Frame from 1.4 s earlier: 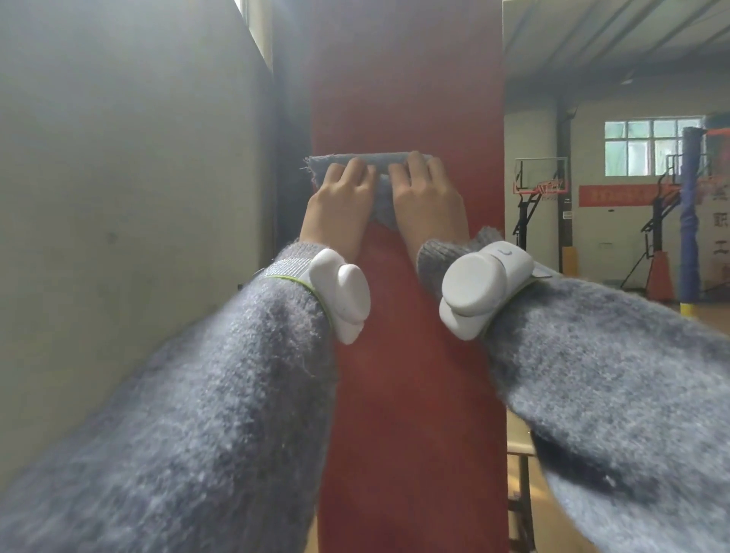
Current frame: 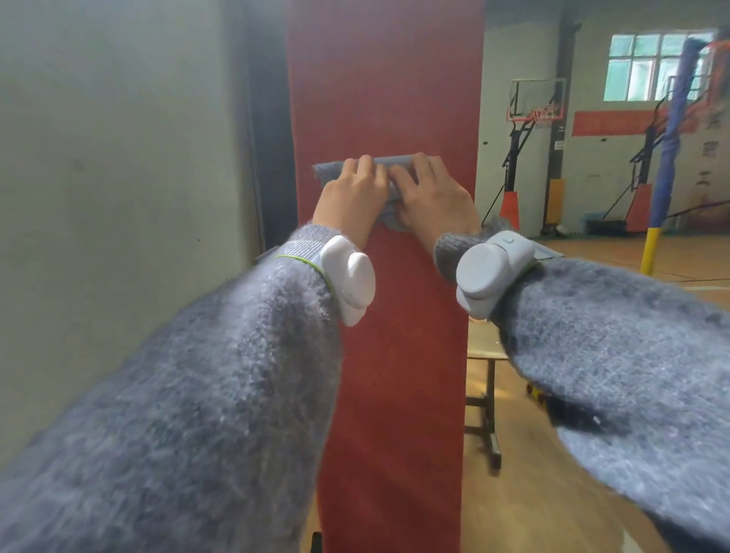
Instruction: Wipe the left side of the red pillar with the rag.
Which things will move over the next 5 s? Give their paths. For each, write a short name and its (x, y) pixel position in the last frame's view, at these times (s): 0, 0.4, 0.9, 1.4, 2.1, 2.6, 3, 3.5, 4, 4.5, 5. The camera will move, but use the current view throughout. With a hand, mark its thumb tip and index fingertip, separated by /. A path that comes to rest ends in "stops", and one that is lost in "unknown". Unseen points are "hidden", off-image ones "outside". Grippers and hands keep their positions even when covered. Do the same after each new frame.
gray rag: (384, 178) (397, 273) (428, 200) (438, 273) (450, 275) (441, 217) (438, 311) (422, 249) (409, 307) (395, 280) (387, 340)
left hand: (365, 188)/(368, 202) (382, 285)/(386, 289) (408, 214)/(409, 231) (418, 280)/(424, 284) (431, 283)/(435, 283) (423, 230)/(426, 240) (417, 320)/(421, 321) (405, 262)/(406, 267) (392, 314)/(399, 310) (375, 293)/(379, 304) (367, 345)/(374, 347)
right hand: (404, 189)/(398, 185) (408, 295)/(411, 272) (442, 219)/(440, 205) (451, 289)/(448, 268) (462, 295)/(462, 274) (453, 245)/(454, 233) (447, 331)/(452, 315) (437, 270)/(434, 253) (424, 322)/(423, 306) (415, 284)/(410, 281) (404, 366)/(399, 341)

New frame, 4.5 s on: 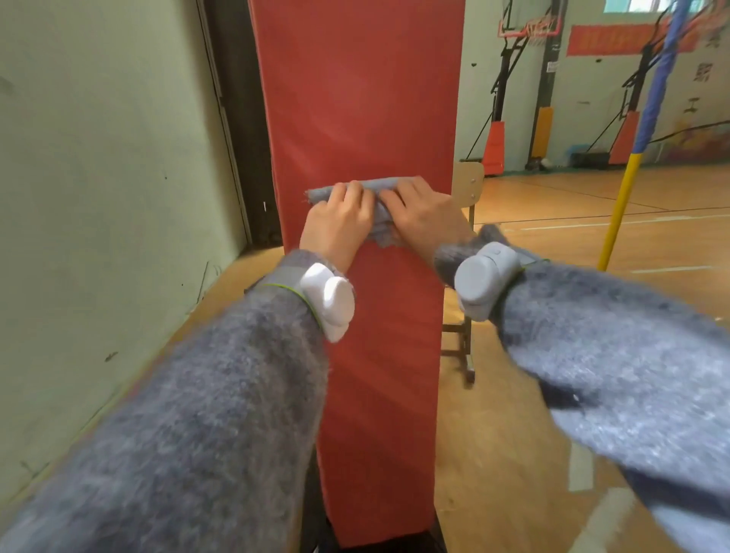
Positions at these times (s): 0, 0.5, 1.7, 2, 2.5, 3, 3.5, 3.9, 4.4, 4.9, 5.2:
gray rag: (375, 200) (368, 263) (341, 290) (336, 231) (344, 331) (371, 252) (378, 309) (388, 257) (395, 327) (410, 283) (409, 342)
left hand: (355, 213)/(359, 225) (349, 267)/(356, 270) (323, 296)/(326, 307) (318, 239)/(327, 232) (329, 336)/(339, 339) (354, 260)/(362, 253) (366, 310)/(366, 319) (371, 263)/(379, 259) (380, 330)/(384, 333) (396, 291)/(403, 283) (400, 348)/(404, 346)
right hand: (395, 204)/(391, 201) (385, 288)/(380, 263) (352, 297)/(353, 300) (355, 234)/(345, 229) (353, 334)/(353, 340) (390, 252)/(383, 249) (390, 314)/(391, 310) (402, 261)/(398, 252) (400, 327)/(408, 322) (416, 296)/(416, 279) (417, 350)/(418, 337)

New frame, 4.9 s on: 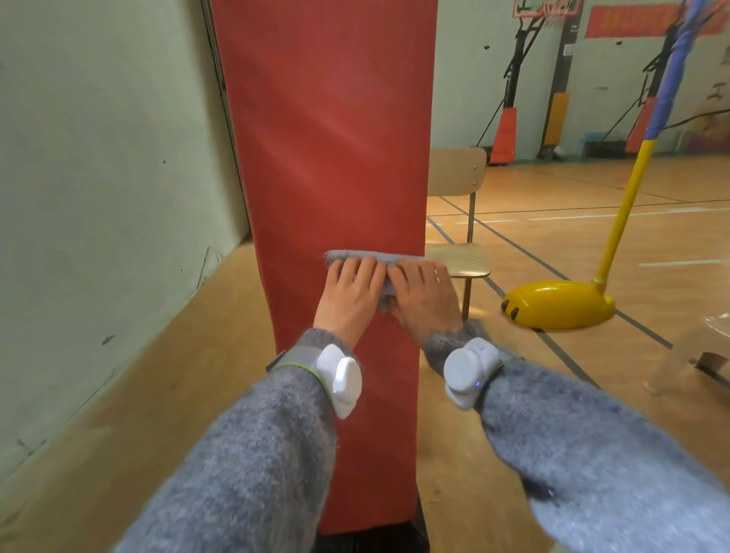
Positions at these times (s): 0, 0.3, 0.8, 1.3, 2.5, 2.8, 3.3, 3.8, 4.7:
gray rag: (386, 269) (387, 331) (383, 288) (375, 362) (349, 340) (328, 301) (331, 359) (318, 330) (322, 388)
left hand: (370, 278)/(378, 269) (376, 338)/(380, 335) (372, 297)/(380, 293) (362, 366)/(367, 366) (330, 348)/(339, 343) (311, 308)/(318, 302) (314, 362)/(321, 361) (303, 339)/(308, 326) (307, 376)/(310, 367)
right hand: (392, 284)/(393, 265) (396, 340)/(396, 327) (393, 294)/(393, 284) (376, 367)/(385, 355) (356, 352)/(359, 332) (343, 320)/(341, 294) (334, 372)/(341, 353) (339, 339)/(330, 324) (350, 381)/(324, 361)

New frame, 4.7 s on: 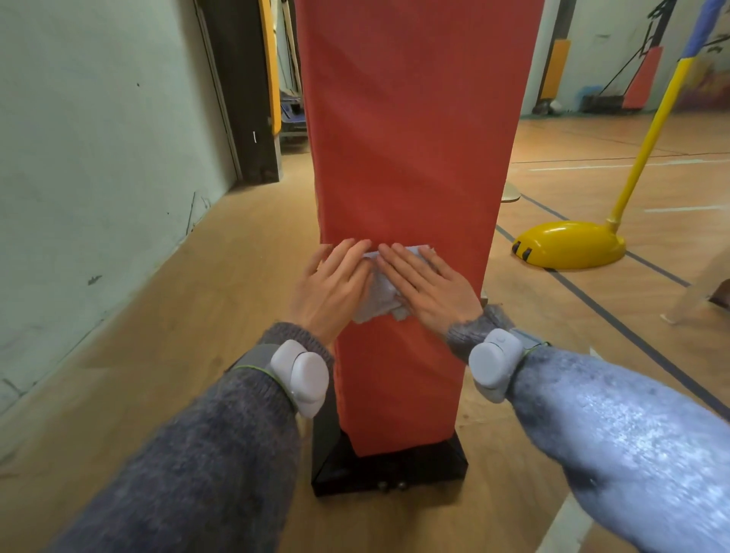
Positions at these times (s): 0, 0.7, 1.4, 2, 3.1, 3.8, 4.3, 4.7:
gray rag: (378, 282) (379, 275) (396, 270) (402, 262) (427, 309) (448, 332) (437, 279) (419, 338)
left hand: (364, 263)/(364, 257) (358, 294)/(356, 287) (379, 309)/(374, 272) (401, 281)/(385, 241) (427, 331)/(411, 298) (441, 353)/(435, 319) (429, 300)/(415, 264) (412, 356)/(399, 325)
right hand: (404, 281)/(382, 248) (367, 299)/(360, 270) (396, 305)/(384, 265) (398, 287)/(403, 246) (434, 326)/(438, 291) (448, 347)/(469, 316) (446, 292)/(463, 256) (424, 350)/(437, 318)

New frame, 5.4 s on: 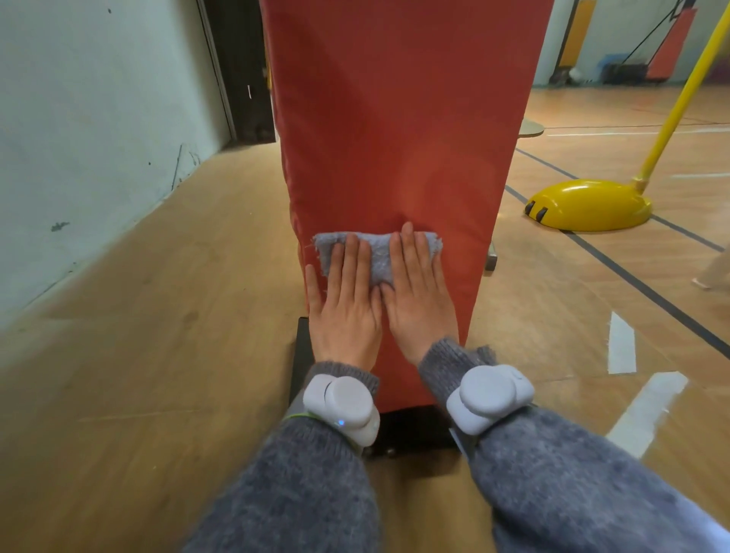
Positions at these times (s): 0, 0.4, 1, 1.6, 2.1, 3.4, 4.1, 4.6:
gray rag: (380, 257) (367, 223) (350, 307) (365, 264) (387, 273) (429, 306) (433, 290) (428, 363)
left hand: (372, 277)/(351, 237) (355, 243)/(331, 197) (345, 323)/(326, 287) (356, 287)/(342, 240) (381, 294)/(360, 256) (414, 325)/(412, 283) (417, 310)/(409, 273) (408, 380)/(418, 345)
right hand: (384, 277)/(403, 229) (373, 240)/(389, 184) (370, 324)/(362, 271) (376, 284)/(385, 237) (397, 292)/(416, 242) (435, 323)/(462, 286) (449, 297)/(470, 269) (448, 373)/(455, 340)

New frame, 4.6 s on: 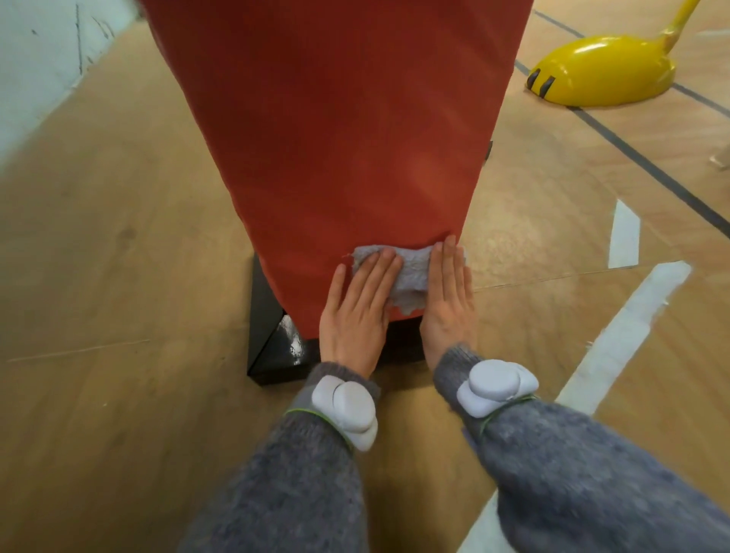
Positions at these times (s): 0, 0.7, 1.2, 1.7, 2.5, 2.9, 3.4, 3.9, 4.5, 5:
gray rag: (409, 273) (345, 285) (300, 220) (320, 316) (369, 284) (378, 316) (406, 284) (426, 333) (370, 354) (327, 362)
left hand: (384, 294)/(395, 251) (325, 305)/(318, 263) (284, 246)/(252, 191) (304, 337)/(292, 302) (355, 302)/(346, 263) (360, 337)/(362, 296) (386, 305)/(392, 266) (400, 344)/(425, 309) (339, 370)/(356, 338) (311, 378)/(307, 346)
right hand: (434, 282)/(444, 241) (388, 302)/(365, 250) (347, 233)/(314, 184) (365, 336)/(330, 299) (414, 300)/(384, 256) (421, 326)/(390, 290) (447, 297)/(430, 261) (461, 342)/(443, 308) (400, 340)/(388, 331) (353, 349)/(344, 346)

